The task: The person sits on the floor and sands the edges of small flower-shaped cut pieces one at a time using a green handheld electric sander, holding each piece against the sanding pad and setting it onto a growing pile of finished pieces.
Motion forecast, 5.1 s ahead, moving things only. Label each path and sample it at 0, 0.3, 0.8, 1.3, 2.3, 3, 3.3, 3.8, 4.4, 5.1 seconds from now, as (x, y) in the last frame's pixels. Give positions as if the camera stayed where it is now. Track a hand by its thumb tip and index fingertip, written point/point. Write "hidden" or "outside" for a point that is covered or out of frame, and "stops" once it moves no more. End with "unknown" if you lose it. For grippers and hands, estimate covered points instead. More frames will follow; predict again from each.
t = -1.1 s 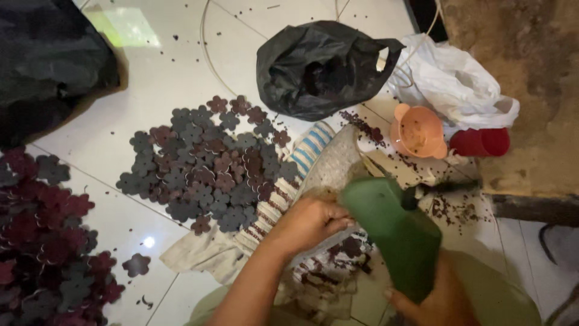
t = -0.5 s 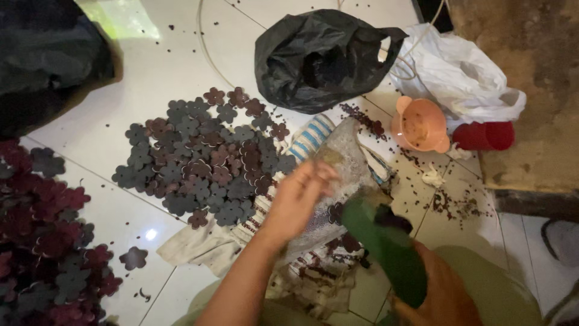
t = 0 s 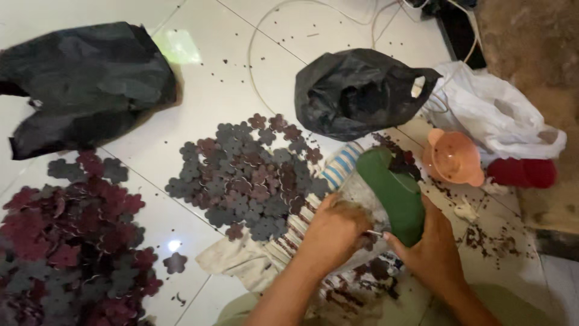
thin metal punch: (372, 233) (371, 231) (353, 198) (293, 166) (298, 171) (299, 168) (298, 165) (293, 167) (312, 180) (272, 203)
handful of dark flower-shaped pieces: hidden hidden hidden hidden hidden hidden (369, 76) (379, 280) (357, 303) (370, 296)
left hand: (363, 241)/(363, 232) (366, 239)/(368, 225) (342, 212)/(343, 205) (298, 165)/(295, 161) (301, 174)/(299, 169) (301, 171)/(300, 165) (300, 166)/(300, 163) (302, 163)/(321, 164) (329, 189)/(334, 175) (291, 209)/(290, 189)
right hand: (387, 237)/(421, 195) (387, 234)/(422, 192) (387, 233)/(421, 194) (385, 108)/(371, 95) (306, 97)/(312, 66) (339, 102)/(345, 77) (357, 92)/(364, 64) (368, 297)/(366, 261) (367, 325)/(339, 286) (367, 299)/(364, 280)

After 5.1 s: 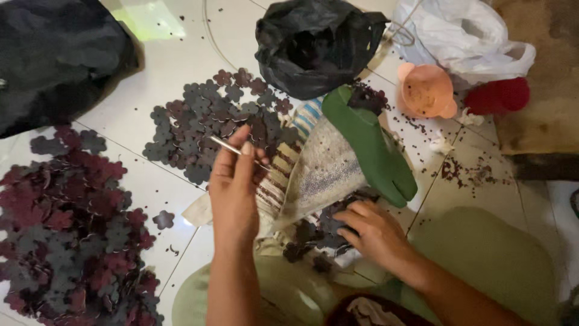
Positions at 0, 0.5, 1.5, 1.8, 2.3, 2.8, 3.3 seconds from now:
green shoe-shaped tool: (371, 145) (371, 145) (363, 133) (360, 131) (381, 153) (407, 179) (372, 190)
thin metal punch: (232, 149) (284, 153) hidden hidden hidden hidden hidden
dark brown flower-shaped piece: hidden (319, 174) (327, 181) (330, 179) hidden hidden hidden
left hand: (250, 152)/(250, 134) (301, 160)/(301, 146) (325, 179)/(326, 173) (332, 184)/(334, 174) (334, 183)/(332, 175) (334, 184)/(335, 177) (332, 183)/(320, 187)
right hand: (341, 233)/(337, 216) (331, 186)/(329, 179) (370, 160)/(387, 124) (354, 174)/(390, 125) (396, 225)/(425, 165) (402, 234)/(431, 170) (379, 243)/(406, 185)

